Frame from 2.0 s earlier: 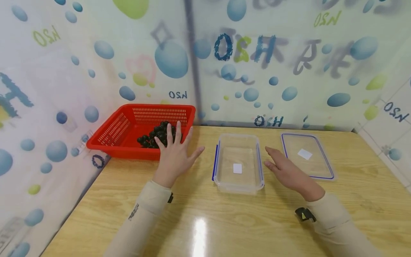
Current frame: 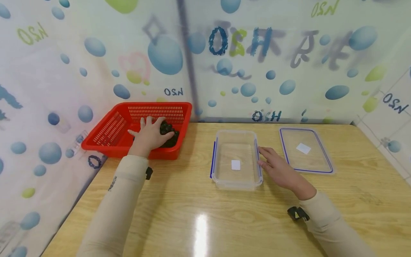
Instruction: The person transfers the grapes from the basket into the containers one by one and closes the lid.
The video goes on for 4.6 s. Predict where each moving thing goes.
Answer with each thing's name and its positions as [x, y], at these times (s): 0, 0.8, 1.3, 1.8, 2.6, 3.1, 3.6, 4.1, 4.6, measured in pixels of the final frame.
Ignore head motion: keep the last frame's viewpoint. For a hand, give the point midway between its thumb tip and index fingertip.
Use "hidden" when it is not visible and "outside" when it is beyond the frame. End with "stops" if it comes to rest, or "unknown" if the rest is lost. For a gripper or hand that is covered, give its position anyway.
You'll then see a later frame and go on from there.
large bunch of dark grapes: [147, 137] [148, 136] [149, 136] [155, 127] [203, 115] [235, 132] [239, 142] [237, 145] [239, 148]
left hand: [166, 126] [167, 135] [166, 134] [165, 124] [215, 116] [248, 135] [251, 145] [251, 149] [250, 146]

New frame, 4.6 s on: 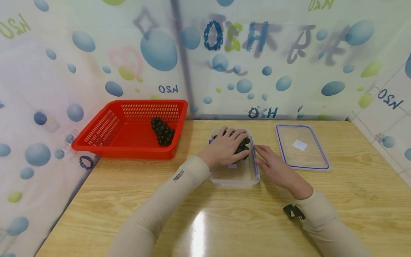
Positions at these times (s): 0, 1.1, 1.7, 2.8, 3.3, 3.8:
left hand: [247, 143] [248, 146] [245, 143] [172, 104] [167, 127] [169, 132]

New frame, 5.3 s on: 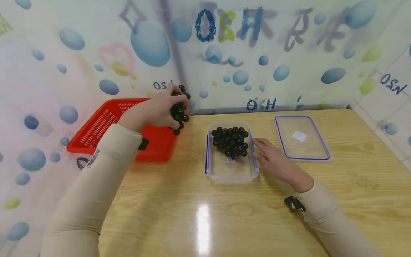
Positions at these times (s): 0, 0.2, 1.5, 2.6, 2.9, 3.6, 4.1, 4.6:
small bunch of dark grapes: [179, 109] [198, 123] [230, 152] [224, 162] stops
left hand: [179, 117] [196, 132] [227, 166] [228, 171] [232, 172] [234, 154] [241, 152] [248, 137]

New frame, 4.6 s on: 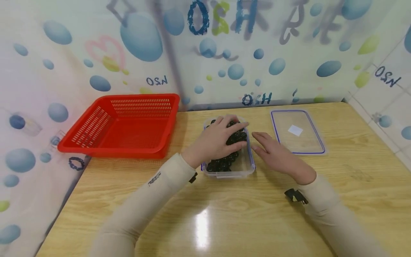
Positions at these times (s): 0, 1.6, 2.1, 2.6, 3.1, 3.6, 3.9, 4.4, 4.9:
clear lid with blue trim: [297, 131] [296, 131] [303, 133] [304, 128] [262, 119] [230, 129] [230, 130] [231, 128] [229, 116]
right hand: [249, 138] [317, 122] [323, 123] [328, 115] [284, 104] [247, 114] [246, 116] [248, 112] [255, 100]

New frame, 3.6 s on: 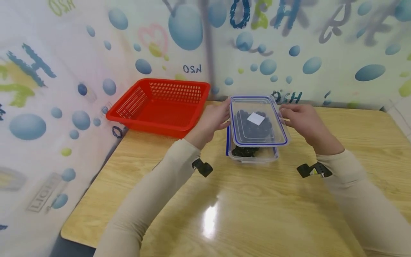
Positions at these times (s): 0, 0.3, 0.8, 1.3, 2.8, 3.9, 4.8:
clear lid with blue trim: [257, 121] [257, 121] [258, 120] [258, 107] [266, 78] [258, 107] [254, 129]
left hand: [230, 98] [227, 100] [227, 101] [230, 93] [229, 83] [228, 103] [230, 125]
right hand: [276, 108] [275, 109] [278, 106] [286, 95] [296, 78] [278, 99] [272, 121]

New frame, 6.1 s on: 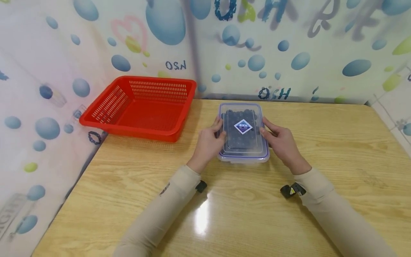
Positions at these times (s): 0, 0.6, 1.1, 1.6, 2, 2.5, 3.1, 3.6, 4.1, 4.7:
left hand: [220, 124] [220, 125] [219, 125] [220, 125] [220, 125] [220, 124] [214, 126] [221, 134] [220, 129] unknown

